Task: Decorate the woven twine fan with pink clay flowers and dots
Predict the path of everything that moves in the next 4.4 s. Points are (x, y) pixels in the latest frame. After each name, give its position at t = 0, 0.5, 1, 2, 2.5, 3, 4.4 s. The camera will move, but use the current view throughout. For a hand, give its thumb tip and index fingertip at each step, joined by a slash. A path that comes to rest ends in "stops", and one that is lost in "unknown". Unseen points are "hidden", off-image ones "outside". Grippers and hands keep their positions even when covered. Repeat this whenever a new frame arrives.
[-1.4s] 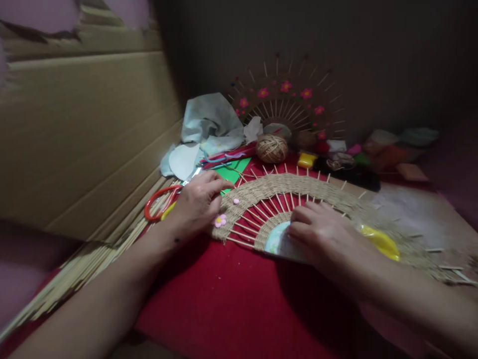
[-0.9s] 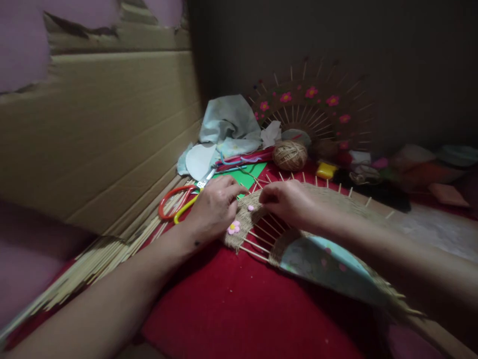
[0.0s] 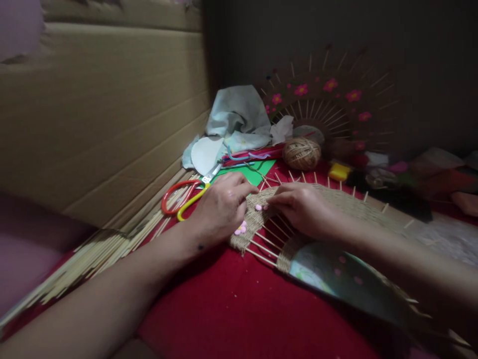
pink clay petal: (337, 271) (337, 271) (337, 271) (287, 201) (265, 200) stops
pink clay petal: (342, 259) (342, 259) (342, 259) (342, 259) (342, 259) (342, 259) (301, 210)
left hand: (241, 194)/(258, 195) (241, 196)/(259, 196) (246, 203)/(260, 205) (244, 197)/(256, 199) (245, 198)/(256, 198) (247, 198)/(256, 198) (240, 190)/(251, 191)
right hand: (274, 203)/(264, 210) (268, 211)/(266, 215) (298, 205)/(283, 211) (289, 201)/(287, 206) (270, 199)/(265, 204) (272, 204)/(265, 212) (309, 213)/(304, 218)

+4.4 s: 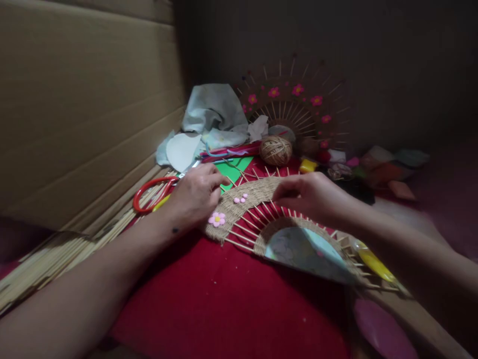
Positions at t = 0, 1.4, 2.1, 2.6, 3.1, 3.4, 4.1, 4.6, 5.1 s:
pink clay petal: (274, 200) (238, 191) hidden hidden (243, 188) stops
pink clay petal: (319, 253) (319, 253) (319, 253) (315, 250) (260, 201) (234, 194) (233, 195) (239, 187) (239, 187)
left hand: (217, 185)/(229, 186) (217, 184)/(229, 185) (229, 198)/(243, 196) (232, 199)/(243, 199) (214, 188)/(231, 183) (214, 188)/(229, 186) (213, 188)/(229, 185) (221, 193)/(235, 190) (232, 202)/(240, 201)
right hand: (281, 203)/(276, 207) (244, 193)/(234, 196) (329, 242)/(326, 248) (318, 248)/(325, 262) (267, 202)/(261, 207) (235, 193)/(233, 196) (236, 198)/(231, 200) (254, 208)/(255, 216) (254, 246)/(255, 245)

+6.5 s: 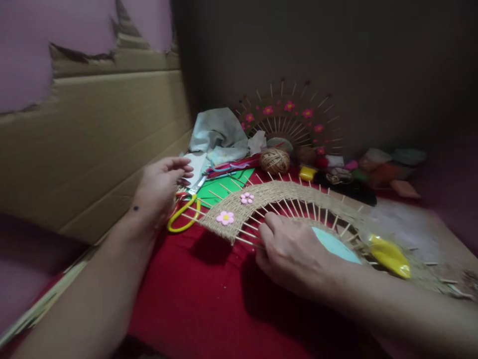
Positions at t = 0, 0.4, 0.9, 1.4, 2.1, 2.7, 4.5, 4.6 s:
left hand: (188, 172)/(192, 163) (225, 187)/(240, 192) (230, 191)/(257, 195) (226, 185)/(254, 189) (226, 183)/(255, 191) (224, 185)/(258, 188) (224, 185)/(257, 193) (224, 185)/(257, 193)
right hand: (261, 240)/(265, 244) (266, 239)/(269, 246) (261, 238)/(262, 237) (248, 230)/(243, 187) (242, 249)/(235, 200) (249, 240)/(247, 184) (260, 240)/(253, 202) (260, 242)/(254, 202)

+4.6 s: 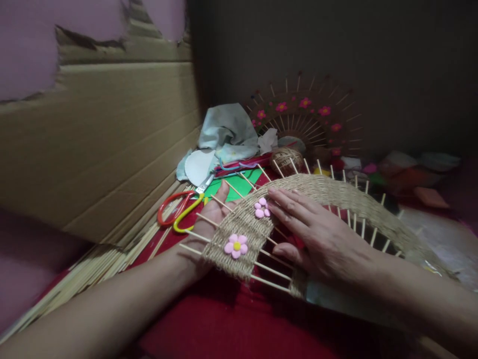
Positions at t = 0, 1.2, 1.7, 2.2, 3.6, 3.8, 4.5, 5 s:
right hand: (273, 250)/(266, 206) (265, 250)/(258, 207) (266, 251)/(260, 206) (265, 250)/(261, 205) (268, 261)/(259, 209) (270, 259)/(261, 203) (270, 253)/(265, 200) (271, 261)/(264, 207)

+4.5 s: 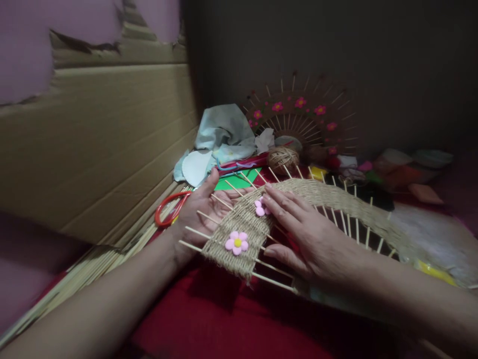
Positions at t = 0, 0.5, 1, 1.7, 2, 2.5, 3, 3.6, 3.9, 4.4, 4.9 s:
yellow clay in plastic wrapper: (435, 272) (435, 272) (435, 272) (435, 272) (435, 272) (435, 272) (435, 272) (435, 272) (403, 262) (430, 264) (423, 283)
left hand: (222, 173)/(261, 186) (221, 173)/(262, 189) (224, 172)/(257, 186) (233, 185)/(248, 188) (227, 179)/(251, 183) (229, 179)/(253, 183) (234, 185)/(249, 184) (242, 194)/(246, 184) (245, 184)/(252, 180) (412, 268)/(430, 270) (401, 280)/(404, 271)
right hand: (266, 251)/(260, 198) (267, 258)/(260, 206) (295, 249)/(288, 199) (331, 241)/(306, 219) (298, 238)/(267, 211) (293, 236)/(265, 216) (332, 231)/(301, 213) (454, 289)/(431, 260) (400, 266)/(386, 241) (424, 270)/(416, 257) (408, 286)/(401, 246)

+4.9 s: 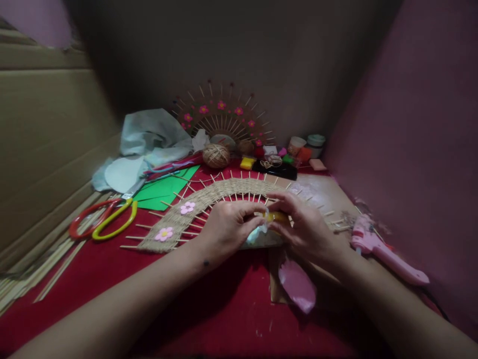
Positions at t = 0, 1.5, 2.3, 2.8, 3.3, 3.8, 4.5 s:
yellow clay in plastic wrapper: (276, 216) (287, 213) (284, 213) stops
small yellow clay bit: hidden (256, 217) (252, 230) (255, 225) (254, 219) (243, 205) (226, 186)
left hand: (266, 218)/(271, 214) (260, 224)/(259, 214) (258, 240)/(259, 234) (256, 221)/(264, 231) (256, 219)/(267, 223) (244, 199)/(246, 212) (225, 185)/(233, 186)
right hand: (272, 222)/(266, 198) (289, 214)/(277, 204) (287, 214)/(274, 206) stops

